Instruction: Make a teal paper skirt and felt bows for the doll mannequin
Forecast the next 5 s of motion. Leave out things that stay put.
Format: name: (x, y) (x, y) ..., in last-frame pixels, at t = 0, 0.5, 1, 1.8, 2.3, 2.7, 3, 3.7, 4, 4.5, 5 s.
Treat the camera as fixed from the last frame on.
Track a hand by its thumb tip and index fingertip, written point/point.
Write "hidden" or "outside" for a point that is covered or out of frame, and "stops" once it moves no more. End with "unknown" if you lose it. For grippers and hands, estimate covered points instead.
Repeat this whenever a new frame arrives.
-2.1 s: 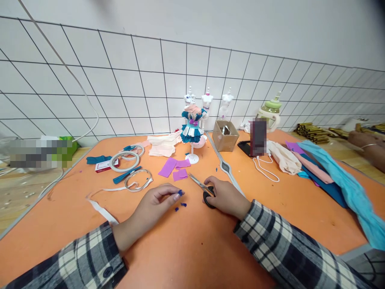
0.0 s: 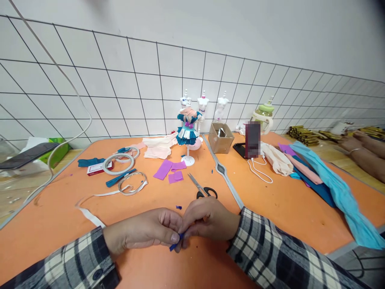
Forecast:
small blue felt bow: (177, 242) (179, 235) (174, 200) (176, 223) (182, 212) (176, 195) (166, 182) (165, 185) (169, 189) (171, 192) (170, 193)
black-handled scissors: (202, 189) (202, 189) (202, 189) (202, 189) (202, 189) (200, 188) (203, 188) (185, 207) (186, 209) stops
left hand: (179, 244)/(187, 244) (178, 242)/(186, 237) (174, 205)/(188, 210) (180, 216)/(185, 223) (180, 214)/(185, 214) (173, 198)/(174, 201) (166, 185)/(165, 190) (166, 189)/(165, 194) (168, 192)/(168, 196) (171, 195)/(171, 198) (170, 196)/(170, 199)
right hand: (182, 240)/(180, 236) (179, 252)/(171, 232) (187, 216)/(183, 217) (185, 218)/(181, 219) (187, 213)/(184, 214) (203, 195)/(200, 194) (209, 197)/(205, 189) (183, 233)/(184, 213) (183, 237)/(182, 217) (183, 233)/(180, 216) (184, 230)/(179, 216)

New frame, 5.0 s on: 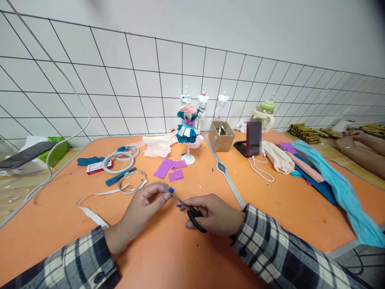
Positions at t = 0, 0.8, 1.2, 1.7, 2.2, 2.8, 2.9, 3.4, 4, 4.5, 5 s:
small blue felt bow: (171, 191) (170, 195) (158, 177) (163, 178) (160, 180) (160, 177) (160, 176) (162, 174) (180, 184) (179, 191) (179, 199)
black-handled scissors: (188, 209) (189, 203) (208, 184) stops
left hand: (171, 195)/(170, 197) (172, 194)/(172, 197) (158, 175)/(161, 176) (162, 177)/(166, 178) (159, 178)/(163, 182) (159, 174)/(165, 177) (157, 173)/(165, 176) (161, 178)/(163, 171) (174, 201)/(183, 183) (178, 199)/(179, 200) (176, 200)/(178, 198)
right hand: (185, 229)/(180, 215) (189, 220)/(186, 201) (211, 194)/(209, 182) (178, 214)/(178, 204) (174, 196)/(173, 200) (227, 131)/(224, 129) (226, 132)/(224, 131) (205, 153)/(204, 148) (181, 189)/(181, 190) (180, 197)/(180, 198) (182, 202)/(180, 204)

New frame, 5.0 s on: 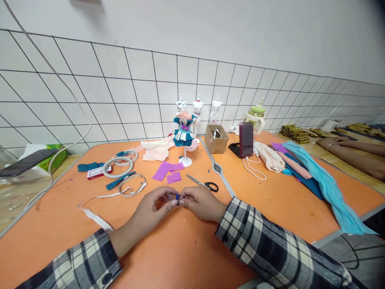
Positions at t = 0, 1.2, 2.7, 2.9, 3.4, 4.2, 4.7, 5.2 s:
left hand: (175, 200)/(177, 199) (176, 196)/(177, 200) (178, 195)/(178, 195) (177, 197)/(178, 197) (179, 198)/(178, 197) (179, 202)/(176, 205) (182, 209)/(178, 213) (180, 204)/(178, 207)
right hand: (181, 202)/(179, 204) (180, 198)/(180, 193) (179, 195)/(182, 192) (180, 198)/(179, 193) (179, 195)/(181, 193) (181, 199)/(182, 201) (182, 203)/(180, 203) (182, 202)/(180, 196)

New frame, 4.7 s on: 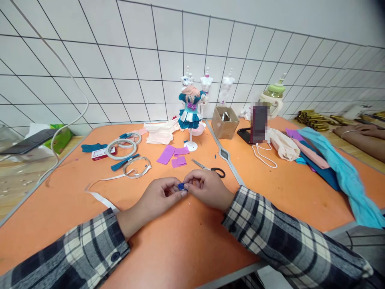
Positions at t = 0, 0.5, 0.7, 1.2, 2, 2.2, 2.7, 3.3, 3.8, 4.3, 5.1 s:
small blue felt bow: (181, 186) (181, 182) (180, 184) (183, 181) (182, 182) (181, 181) (178, 177) (179, 176) (191, 151) (193, 112) (192, 114)
left hand: (186, 193)/(182, 196) (185, 188)/(182, 190) (185, 189)/(184, 189) (184, 185)/(182, 184) (182, 181)/(181, 179) (180, 180)/(179, 182) (180, 179)/(179, 180) (179, 179)/(179, 179) (178, 164)/(180, 157) (194, 154)/(197, 151) (196, 158)/(196, 153)
right hand: (186, 187)/(185, 187) (186, 186)/(184, 180) (186, 186)/(186, 184) (185, 184)/(186, 181) (185, 182)/(184, 183) (184, 182)/(184, 182) (182, 180)/(186, 181) (182, 179)/(183, 175) (195, 150)/(195, 146) (194, 115)/(194, 116) (196, 122)/(191, 117)

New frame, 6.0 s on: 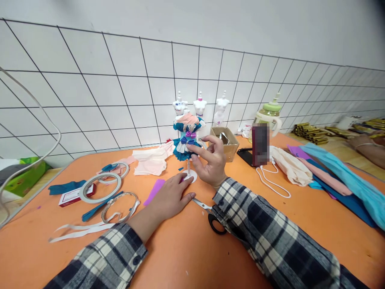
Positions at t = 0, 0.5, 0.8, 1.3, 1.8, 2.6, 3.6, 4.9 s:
black-handled scissors: (211, 212) (211, 212) (211, 212) (211, 208) (198, 205) (214, 209) stops
thin tape roll with loose white strip: (120, 209) (120, 209) (120, 209) (120, 209) (123, 210) (152, 245) (151, 258) (152, 255)
left hand: (195, 194)/(195, 181) (189, 188)/(188, 175) (161, 205)/(159, 200) (101, 242)/(111, 227) (120, 232)/(117, 226) outside (176, 280)/(175, 280) (164, 284)/outside
right hand: (195, 155)/(189, 145) (214, 181)/(203, 181) (208, 202)/(204, 200) (208, 193)/(206, 191) (197, 213)/(195, 209) (190, 234)/(180, 231) (161, 288)/(154, 274) (170, 280)/(168, 283)

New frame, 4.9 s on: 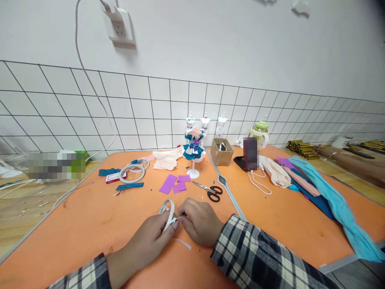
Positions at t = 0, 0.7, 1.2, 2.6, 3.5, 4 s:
thin tape roll with loose white strip: (168, 214) (166, 209) (169, 212) (167, 204) (170, 207) (171, 209)
left hand: (177, 221)/(175, 232) (176, 219)/(171, 225) (176, 219)/(181, 211) (176, 219)/(170, 226) (175, 219)/(174, 227) (176, 224)/(177, 228)
right hand: (181, 217)/(180, 220) (186, 208)/(184, 212) (183, 219)/(172, 206) (184, 207)/(189, 219) (183, 211)/(180, 212) (186, 209)/(185, 210)

